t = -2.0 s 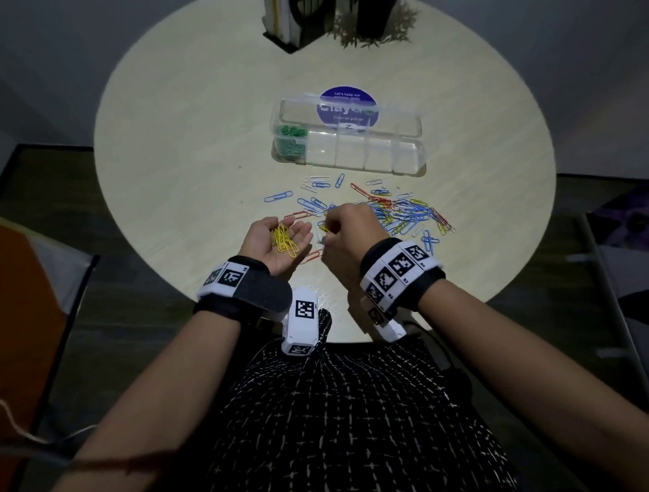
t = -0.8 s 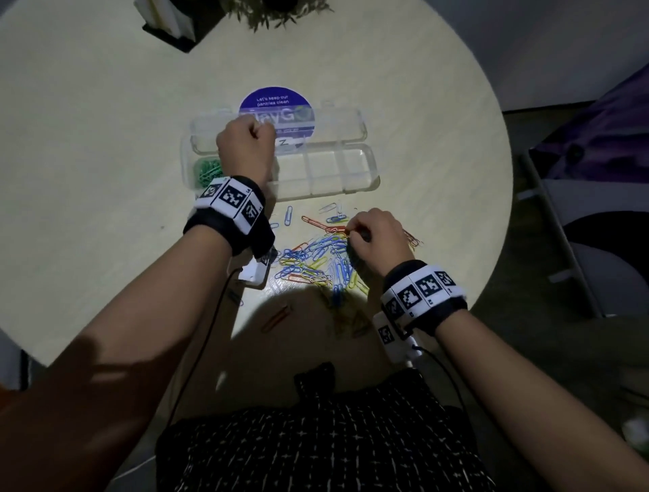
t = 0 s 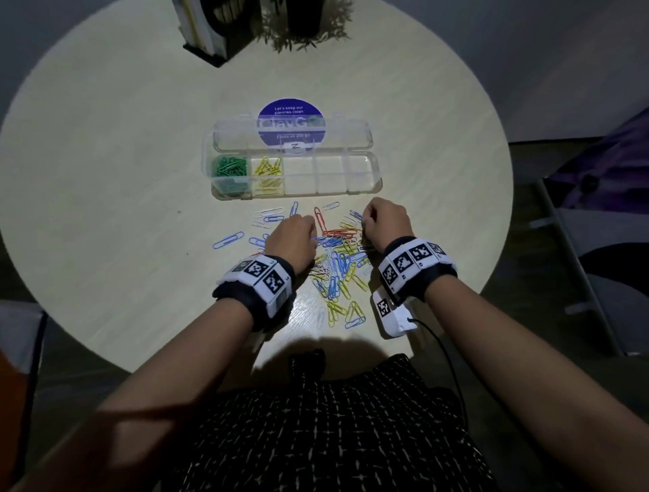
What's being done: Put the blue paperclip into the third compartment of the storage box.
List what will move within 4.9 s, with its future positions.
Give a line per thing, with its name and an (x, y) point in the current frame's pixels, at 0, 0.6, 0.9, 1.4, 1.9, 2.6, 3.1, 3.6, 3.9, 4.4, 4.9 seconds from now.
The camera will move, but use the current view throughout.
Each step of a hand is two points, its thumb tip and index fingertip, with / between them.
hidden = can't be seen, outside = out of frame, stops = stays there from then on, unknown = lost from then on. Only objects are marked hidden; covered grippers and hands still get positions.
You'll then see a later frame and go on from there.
bunch of yellow paperclips: hidden hidden hidden hidden hidden (338, 226) (312, 236) (287, 245) (282, 241) (289, 245) (286, 251)
left hand: (313, 234)/(312, 235) (324, 237)/(321, 239) (308, 243)/(314, 241) (328, 227)/(337, 222) (327, 220)/(333, 214) (322, 210)/(349, 221) (324, 223)/(323, 228) (294, 231)/(297, 232) (289, 226)/(293, 230) (289, 223)/(301, 229) (304, 229)/(302, 248)
right hand: (370, 216)/(366, 218) (359, 224)/(349, 221) (364, 229)/(350, 236) (357, 237)/(353, 243) (371, 238)/(363, 237) (357, 218)/(346, 212) (387, 220)/(383, 216) (376, 237)/(369, 233) (380, 233)/(371, 229) (363, 238)/(361, 233) (361, 233)/(357, 232)

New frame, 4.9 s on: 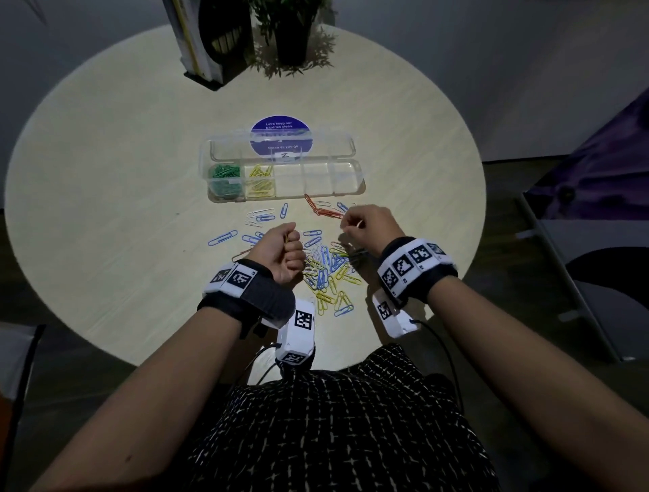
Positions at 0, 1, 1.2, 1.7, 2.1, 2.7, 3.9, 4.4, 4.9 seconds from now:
bunch of yellow paperclips: (276, 243) (271, 254) (279, 256) hidden hidden hidden hidden hidden (298, 276)
left hand: (294, 224)/(291, 237) (271, 231)/(271, 240) (279, 234)/(289, 239) (303, 235)/(300, 249) (301, 224)/(294, 241) (280, 220)/(273, 232) (284, 249)/(278, 263) (280, 256)/(275, 272) (295, 254)/(316, 256)
right hand: (345, 226)/(342, 225) (341, 244)/(345, 239) (345, 237)/(344, 236) (372, 209)/(368, 207) (402, 239)/(402, 246) (372, 260)/(363, 258) (345, 269)/(343, 272) (347, 276)/(341, 275) (317, 258)/(316, 255)

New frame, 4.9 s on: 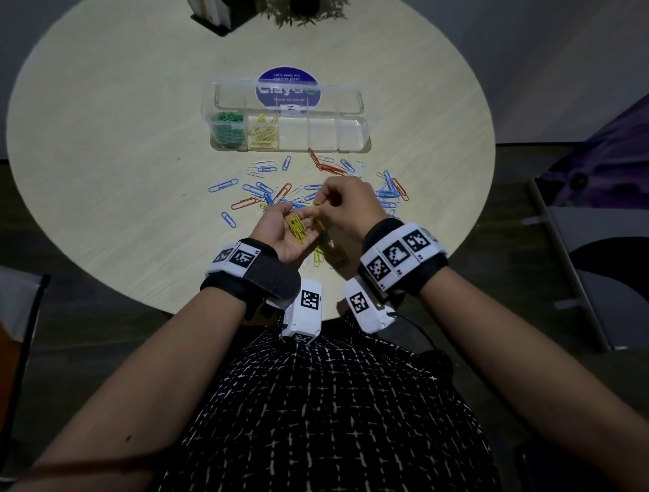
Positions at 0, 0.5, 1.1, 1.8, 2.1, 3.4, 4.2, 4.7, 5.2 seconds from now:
bunch of yellow paperclips: (296, 226) (286, 230) (274, 235) (287, 239) (269, 238) (258, 234) (264, 232) (276, 220) hidden
left hand: (294, 204)/(315, 206) (280, 209)/(274, 218) (280, 213)/(277, 220) (287, 216)/(300, 221) (274, 219)/(275, 224) (262, 209)/(257, 219) (258, 209)/(267, 214) (265, 195)/(292, 193) (256, 50)/(267, 78)
right hand: (315, 206)/(315, 204) (334, 233)/(332, 237) (337, 248)/(345, 243) (294, 216)/(300, 212) (319, 251)/(328, 247) (338, 234)/(335, 237) (323, 229)/(320, 226) (287, 198)/(281, 195) (329, 189)/(329, 189)

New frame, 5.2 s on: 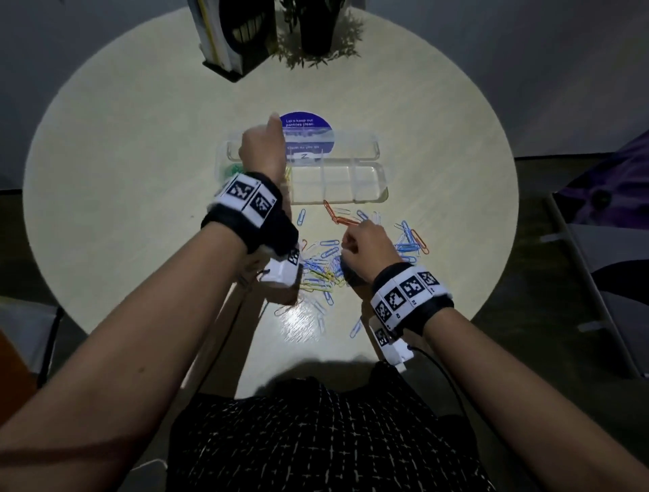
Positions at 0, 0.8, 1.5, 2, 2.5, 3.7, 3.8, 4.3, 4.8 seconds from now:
small bunch of yellow paperclips: hidden hidden hidden hidden hidden (267, 270) (264, 273) (263, 283) (290, 282)
left hand: (271, 115)/(282, 146) (279, 142)/(277, 156) (284, 263)/(281, 260) (269, 238)/(277, 248) (261, 254)/(274, 260) (272, 244)/(273, 258) (273, 247)/(272, 261) (274, 263)/(270, 273) (283, 254)/(303, 259)
right hand: (346, 248)/(346, 245) (329, 256)/(328, 256) (330, 277)/(326, 282) (328, 284)/(327, 279) (332, 282)/(326, 287) (329, 273)/(330, 269) (330, 269)/(334, 268) (334, 274)/(330, 269) (300, 267)/(300, 261)

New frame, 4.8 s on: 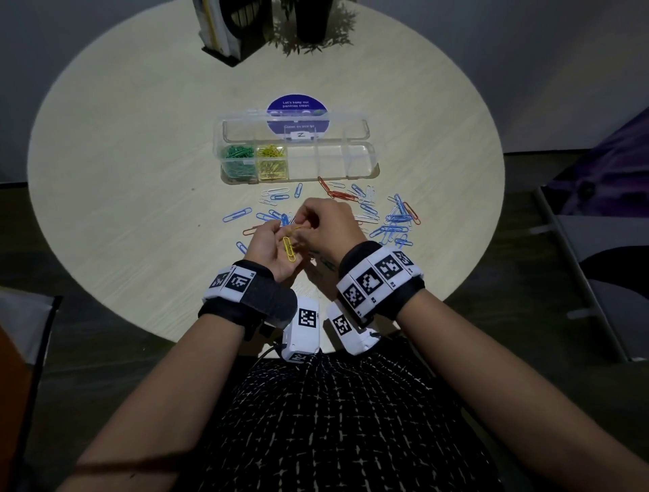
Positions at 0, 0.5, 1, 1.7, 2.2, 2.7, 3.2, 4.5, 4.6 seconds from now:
left hand: (281, 221)/(301, 223) (284, 215)/(278, 229) (280, 226)/(296, 228) (262, 77)/(272, 111) (278, 117)/(278, 133) (267, 177)/(269, 186) (271, 191)/(275, 190) (235, 210)/(235, 211) (234, 212)/(237, 212)
right hand: (299, 227)/(298, 223) (352, 247)/(345, 243) (318, 228)/(316, 229) (311, 196)/(298, 194) (310, 196)/(301, 196) (302, 192)/(297, 189) (323, 210)/(315, 207) (282, 210)/(281, 204) (282, 211)/(281, 206)

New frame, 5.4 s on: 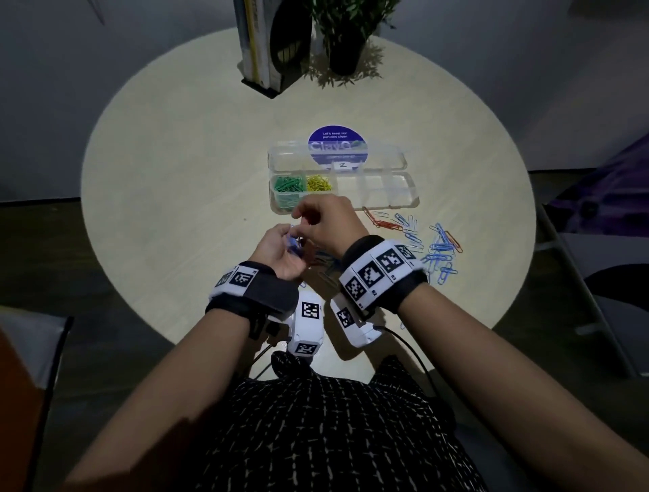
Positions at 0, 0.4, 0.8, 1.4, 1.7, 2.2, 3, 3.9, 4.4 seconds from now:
bunch of blue paperclips: (294, 243) (260, 251) (265, 265) (247, 279) (254, 277) (259, 270) (323, 265) (331, 266) (332, 270)
left hand: (297, 228)/(305, 223) (266, 239)/(263, 254) (260, 248)/(268, 251) (248, 252)/(244, 263) (253, 258)/(256, 264) (265, 258)/(258, 270) (319, 243)/(340, 247) (342, 238)/(349, 244) (346, 249)/(353, 250)
right hand: (295, 224)/(294, 217) (322, 252)/(325, 248) (328, 243)/(325, 243) (295, 275)/(303, 267) (309, 272)/(311, 269) (338, 262)/(338, 259) (341, 240)/(341, 239) (364, 243)/(360, 240) (373, 247)/(364, 240)

